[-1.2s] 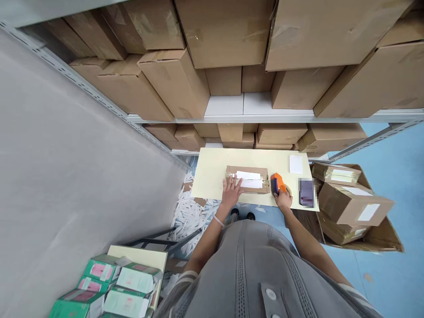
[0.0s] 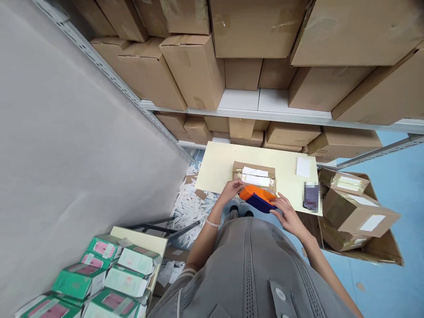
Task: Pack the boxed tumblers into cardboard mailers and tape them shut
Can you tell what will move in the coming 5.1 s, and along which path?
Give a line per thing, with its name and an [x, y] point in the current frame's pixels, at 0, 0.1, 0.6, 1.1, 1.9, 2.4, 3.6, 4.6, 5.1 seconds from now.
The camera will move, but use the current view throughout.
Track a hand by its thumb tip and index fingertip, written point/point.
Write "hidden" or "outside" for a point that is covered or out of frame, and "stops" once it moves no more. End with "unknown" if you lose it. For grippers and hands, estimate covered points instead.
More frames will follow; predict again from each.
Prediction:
orange and blue tape dispenser: [258, 199] [257, 200] [268, 179] [280, 169] [252, 156] [256, 155] [270, 171] [293, 179] [306, 184]
left hand: [247, 186]/[245, 188] [244, 184]/[242, 188] [240, 167]/[237, 171] [222, 167]/[221, 172] [232, 172]/[231, 176] [243, 176]/[234, 162] [250, 180]/[244, 168] [263, 190]/[261, 174] [263, 189]/[262, 175]
right hand: [270, 211]/[267, 206] [268, 207]/[267, 205] [274, 177]/[282, 187] [282, 164]/[294, 171] [246, 150]/[260, 154] [249, 151]/[262, 154] [263, 170]/[269, 173] [292, 174]/[304, 182] [303, 178]/[316, 185]

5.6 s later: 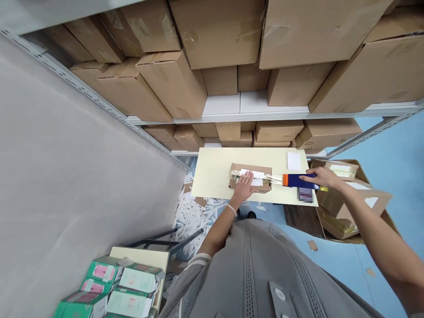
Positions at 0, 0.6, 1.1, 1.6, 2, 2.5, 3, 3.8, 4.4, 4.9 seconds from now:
small cardboard mailer with white labels: [251, 178] [251, 177] [250, 175] [250, 175] [249, 175] [239, 170] [238, 159] [241, 160] [248, 160] [247, 162]
orange and blue tape dispenser: [289, 178] [283, 179] [281, 179] [282, 180] [286, 181] [272, 171] [266, 170] [268, 183] [275, 188] [264, 188]
left hand: [255, 188]/[253, 174] [257, 190]/[253, 174] [260, 191]/[256, 175] [264, 197]/[269, 170] [261, 191]/[268, 169] [250, 168]/[252, 158] [244, 184]/[247, 166] [247, 181]/[249, 166] [259, 175]/[254, 161] [261, 174]/[255, 160]

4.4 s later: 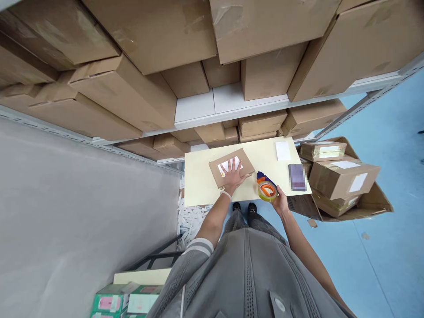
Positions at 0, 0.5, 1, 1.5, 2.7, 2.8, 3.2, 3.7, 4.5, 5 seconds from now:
orange and blue tape dispenser: [266, 186] [255, 187] [252, 179] hidden [254, 199] [254, 198] [255, 197] [259, 198] [263, 200] [270, 187]
left hand: [248, 175]/[241, 161] [250, 174]/[242, 160] [218, 191]/[228, 177] [234, 190]/[235, 173] [239, 181]/[242, 170] [240, 181]/[242, 169] [246, 181]/[244, 168] [246, 181]/[244, 169] unknown
right hand: [275, 186]/[269, 187] [265, 189]/[258, 190] [257, 174]/[254, 176] unknown

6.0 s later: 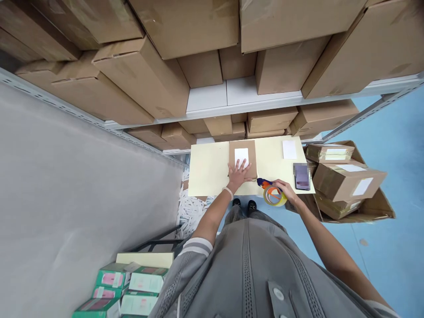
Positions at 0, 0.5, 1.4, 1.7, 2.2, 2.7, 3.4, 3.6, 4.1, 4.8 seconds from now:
small cardboard mailer with white labels: [242, 160] [244, 160] [238, 170] stops
orange and blue tape dispenser: [272, 192] [275, 203] [276, 188] [278, 185] [277, 174] [270, 182] [283, 174] [278, 168] [274, 162] [270, 169]
left hand: [252, 180]/[251, 165] [251, 177]/[251, 165] [245, 194]/[251, 174] [244, 192]/[251, 175] [242, 191]/[251, 174] [245, 189]/[253, 172] [247, 191]/[254, 171] [254, 183]/[255, 170] [249, 179]/[254, 171] [246, 183]/[251, 175]
right hand: [275, 184]/[274, 186] [280, 200]/[275, 201] [275, 180]/[272, 179] [275, 177]/[272, 178] [267, 172]/[266, 172] [261, 180]/[264, 181] [281, 174]/[283, 169] [274, 171]/[278, 163] [274, 172]/[269, 161] [267, 173]/[266, 167]

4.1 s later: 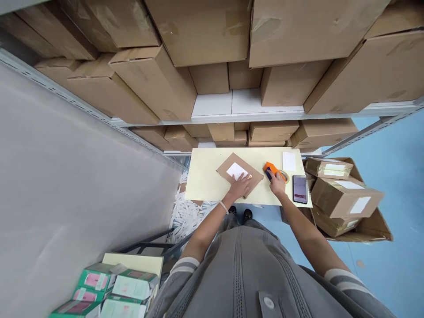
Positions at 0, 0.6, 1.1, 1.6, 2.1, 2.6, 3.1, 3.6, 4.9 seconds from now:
left hand: [248, 188]/[253, 180] [244, 192]/[250, 184] [243, 192]/[250, 184] [215, 165]/[216, 162] [218, 166]/[222, 170] [218, 172]/[219, 172] [221, 175]/[218, 175] [220, 175]/[216, 169] [239, 185]/[242, 175]

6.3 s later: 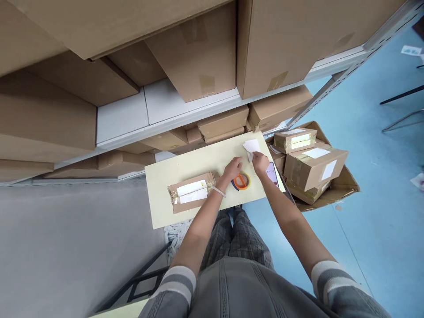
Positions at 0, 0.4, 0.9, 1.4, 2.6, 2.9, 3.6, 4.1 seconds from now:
white label sheet: [252, 148] [271, 150] [279, 157] [269, 160] [240, 189] [222, 206] outside outside
left hand: [241, 163]/[243, 158] [246, 164]/[246, 151] [257, 166]/[268, 159] [259, 157]/[263, 161] [252, 166]/[257, 164] [189, 200]/[205, 189] outside outside
right hand: [256, 156]/[253, 154] [269, 158]/[271, 159] [273, 159]/[279, 159] [265, 158]/[266, 154] unknown

